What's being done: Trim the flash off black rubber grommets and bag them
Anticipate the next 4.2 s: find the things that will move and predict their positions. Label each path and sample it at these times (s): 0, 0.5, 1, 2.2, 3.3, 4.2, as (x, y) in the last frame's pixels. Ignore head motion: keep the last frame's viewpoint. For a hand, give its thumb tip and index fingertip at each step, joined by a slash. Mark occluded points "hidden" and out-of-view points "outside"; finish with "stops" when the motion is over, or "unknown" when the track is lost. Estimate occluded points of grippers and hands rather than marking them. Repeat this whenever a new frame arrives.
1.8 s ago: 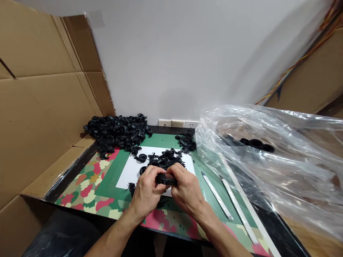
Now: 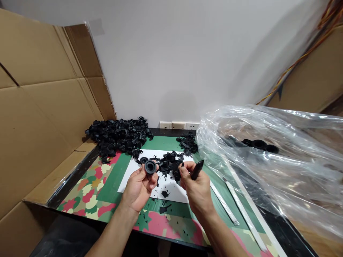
black tweezers: (196, 171) (191, 165) (201, 167) (199, 184) (179, 186) (199, 187)
black ribbed rubber grommet: (151, 167) (155, 173) (154, 177) (156, 185) (160, 186) (161, 188)
left hand: (149, 162)/(152, 163) (155, 168)/(158, 165) (153, 172)/(159, 168) (158, 187)/(159, 182) (166, 187)/(162, 180) (163, 193)/(165, 185)
right hand: (180, 166)/(181, 171) (185, 163)/(188, 169) (190, 164)/(186, 170) (181, 179)/(181, 181) (164, 185)/(166, 192) (184, 184)/(181, 184)

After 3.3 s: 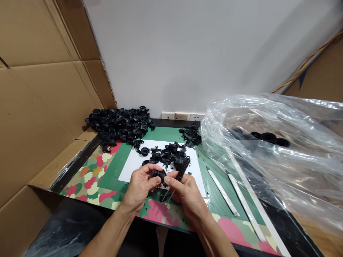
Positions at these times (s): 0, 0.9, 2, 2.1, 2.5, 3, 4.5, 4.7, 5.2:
black tweezers: (179, 176) (201, 178) (204, 198) (228, 185) (204, 180) (194, 183) (203, 177) (200, 176) (184, 173)
black ribbed rubber grommet: (159, 176) (160, 177) (165, 185) (164, 187) (161, 181) (164, 183) (160, 182) (155, 176) (164, 175)
left hand: (166, 177)/(162, 170) (162, 182)/(164, 175) (169, 188)/(170, 185) (168, 190)/(169, 185) (164, 186)/(166, 179) (169, 188)/(169, 181) (168, 190)/(163, 176) (163, 175)/(158, 172) (153, 159)/(158, 175)
right hand: (164, 176)/(165, 182) (184, 175)/(181, 175) (181, 177)/(180, 178) (196, 168)/(195, 170) (183, 176)/(181, 176) (175, 182)/(173, 182) (188, 174)/(184, 175) (184, 176)/(182, 181) (168, 176)/(168, 183)

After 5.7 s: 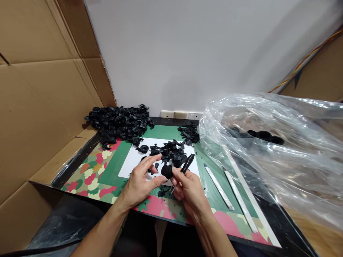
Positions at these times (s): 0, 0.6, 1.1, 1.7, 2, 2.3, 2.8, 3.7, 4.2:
black tweezers: (184, 168) (177, 170) (173, 171) (176, 171) (175, 170) (175, 170) (174, 171) (180, 170) (177, 171)
black ribbed rubber grommet: (167, 171) (159, 169) (159, 170) (159, 171) (158, 171) (158, 172) (157, 172) (139, 164) (142, 166)
left hand: (163, 175)/(162, 155) (162, 172)/(157, 164) (162, 174)/(158, 165) (161, 175)/(158, 165) (160, 175)/(156, 165) (159, 176)/(156, 166) (158, 175)/(155, 166) (138, 162)/(142, 163) (142, 163)/(147, 160)
right hand: (172, 166)/(176, 177) (168, 167)/(164, 174) (161, 170)/(164, 176) (164, 170)/(167, 178) (163, 170)/(166, 178) (162, 171)/(166, 179) (162, 170)/(166, 178) (167, 170)/(166, 175) (165, 171)/(162, 181)

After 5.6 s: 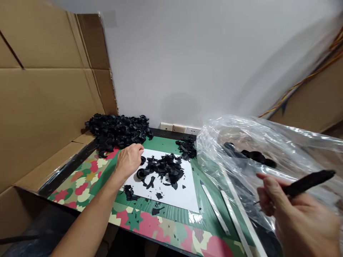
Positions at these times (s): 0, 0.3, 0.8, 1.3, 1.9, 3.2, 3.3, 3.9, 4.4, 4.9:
black tweezers: hidden (225, 187) (176, 171) (166, 170) (181, 160) (189, 154) (188, 151) (167, 181) (193, 159) (177, 179)
black ribbed rubber grommet: (141, 174) (141, 174) (149, 169) (154, 173) (148, 169) (159, 192) (153, 181) (156, 176) (152, 180) (147, 172)
ragged black rubber sheet of untrimmed grommets: (165, 168) (165, 168) (164, 165) (163, 160) (162, 176) (163, 172) (163, 170) (166, 164) stops
left hand: (141, 151)/(144, 152) (138, 163)/(142, 160) (155, 170)/(153, 173) (161, 177)/(159, 179) (148, 168)/(148, 169) (158, 189)/(156, 194) (155, 185)/(153, 192) (158, 181)/(154, 185) (152, 184)/(151, 188) (144, 169)/(146, 172)

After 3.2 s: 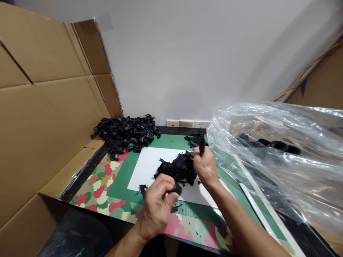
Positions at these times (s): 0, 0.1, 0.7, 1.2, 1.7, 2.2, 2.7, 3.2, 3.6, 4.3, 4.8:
black tweezers: (202, 147) (200, 144) (181, 177) (206, 152) (192, 174) (185, 178) (183, 177) (204, 171) (204, 174) (191, 181) (219, 181)
black ribbed rubber grommet: (176, 188) (167, 178) (169, 173) (166, 177) (160, 169) (168, 175) (174, 185) (169, 181) (170, 181) (171, 183) (167, 182)
ragged black rubber sheet of untrimmed grommets: (178, 168) (178, 166) (180, 160) stops
left hand: (174, 186)/(173, 191) (170, 182)/(169, 188) (172, 177)/(168, 182) (167, 181)/(166, 185) (156, 166)/(159, 170) (168, 171)/(164, 171) (181, 190)/(175, 187) (167, 176)/(167, 173) (173, 182)/(169, 174) (173, 179)/(170, 176) (170, 178)/(168, 179)
right hand: (189, 148)/(190, 154) (192, 144)/(192, 151) (178, 175)/(174, 178) (200, 155)/(202, 161) (179, 173)/(178, 172) (176, 174)/(173, 177) (185, 167)/(184, 171) (192, 169)/(191, 172) (192, 170)/(188, 172) (176, 180)/(178, 190) (208, 175)/(193, 174)

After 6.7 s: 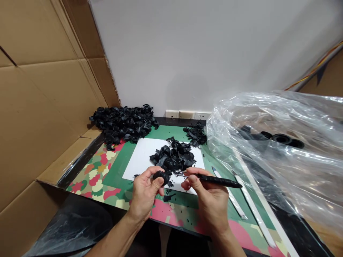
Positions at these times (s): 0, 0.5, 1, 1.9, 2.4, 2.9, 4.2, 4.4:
black tweezers: (213, 180) (203, 181) (202, 185) (211, 179) (206, 177) (203, 178) stops
black ribbed rubber grommet: (161, 178) (162, 180) (164, 182) (158, 179) (157, 175) stops
left hand: (166, 175)/(164, 173) (167, 176)/(165, 174) (169, 179)/(168, 177) (163, 178)/(160, 173) (163, 176)/(159, 168) (162, 174)/(160, 168) (151, 165)/(158, 168) (150, 165)/(159, 167)
right hand: (190, 173)/(189, 172) (182, 177)/(181, 174) (181, 180)/(181, 178) (189, 173)/(188, 171) (192, 173)/(187, 172) (187, 174)/(184, 173) stops

